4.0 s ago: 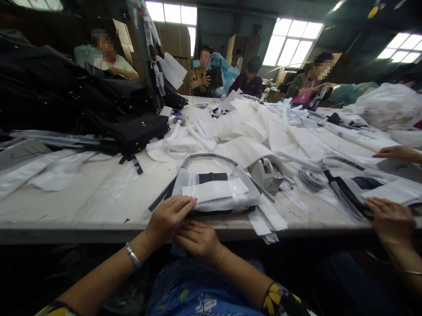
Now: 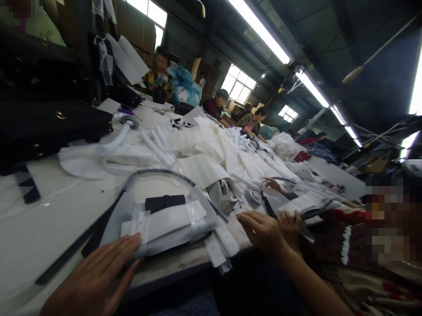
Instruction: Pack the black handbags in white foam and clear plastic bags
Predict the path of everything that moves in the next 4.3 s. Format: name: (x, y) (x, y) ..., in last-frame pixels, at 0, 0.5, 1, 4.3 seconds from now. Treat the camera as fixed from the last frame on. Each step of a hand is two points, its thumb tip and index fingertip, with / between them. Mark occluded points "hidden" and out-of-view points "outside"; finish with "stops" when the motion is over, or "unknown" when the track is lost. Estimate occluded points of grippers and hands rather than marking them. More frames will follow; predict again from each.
foam-wrapped black handbag: (162, 221) (162, 221) (162, 221) (172, 183)
long white foam strip: (137, 226) (134, 228) (130, 231) hidden
left hand: (136, 265)/(141, 238) (130, 261)/(141, 239) (127, 257)/(141, 242) (134, 98)/(134, 115)
right hand: (241, 223)/(234, 220) (141, 228)/(148, 225) (137, 223)/(141, 213) (149, 171)/(141, 169)

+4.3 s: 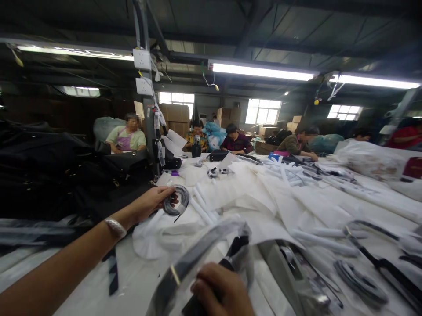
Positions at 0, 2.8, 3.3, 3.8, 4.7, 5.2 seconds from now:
foam-wrapped black handbag: (221, 281) outside stops
coiled strap in clear plastic: (176, 200) hidden hidden (187, 266) (203, 276) (213, 279)

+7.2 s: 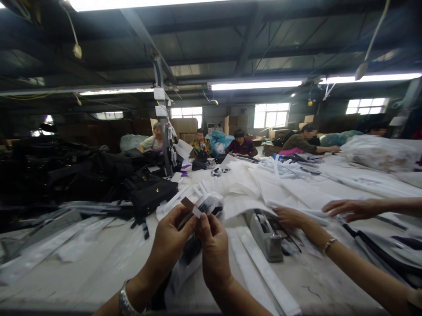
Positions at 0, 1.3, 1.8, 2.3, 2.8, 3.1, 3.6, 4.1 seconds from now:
coiled strap in clear plastic: (209, 208) (207, 209) (205, 207) (202, 206) (199, 203) (203, 204) (206, 207) (206, 210)
short white foam strip: (193, 208) hidden (196, 216) (196, 214) (192, 211) (196, 211) stops
left hand: (200, 215)/(196, 208) (198, 229)/(197, 208) unknown
right hand: (203, 216)/(197, 216) (199, 216)/(196, 218) (209, 219)/(206, 218) (267, 223)/(268, 230) (279, 248)/(282, 255) (265, 243)/(263, 245) (200, 217)/(201, 231) (199, 218)/(200, 229)

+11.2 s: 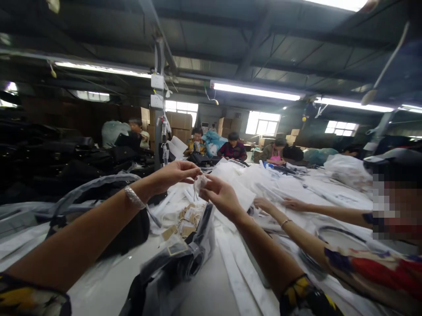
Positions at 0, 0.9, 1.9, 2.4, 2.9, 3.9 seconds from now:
brown hang tag: (200, 185) (236, 206) (240, 212) (242, 222) (244, 232) (215, 301)
left hand: (202, 171)/(201, 177) (224, 201)/(217, 190) (221, 200)/(214, 189) (245, 223)/(235, 222) (230, 215)/(227, 224) (195, 237)/(196, 251)
right hand: (199, 191)/(198, 178) (244, 200)/(234, 193) (249, 211)/(240, 203) (244, 221)/(231, 211) (242, 224)/(236, 208) (211, 262)/(199, 263)

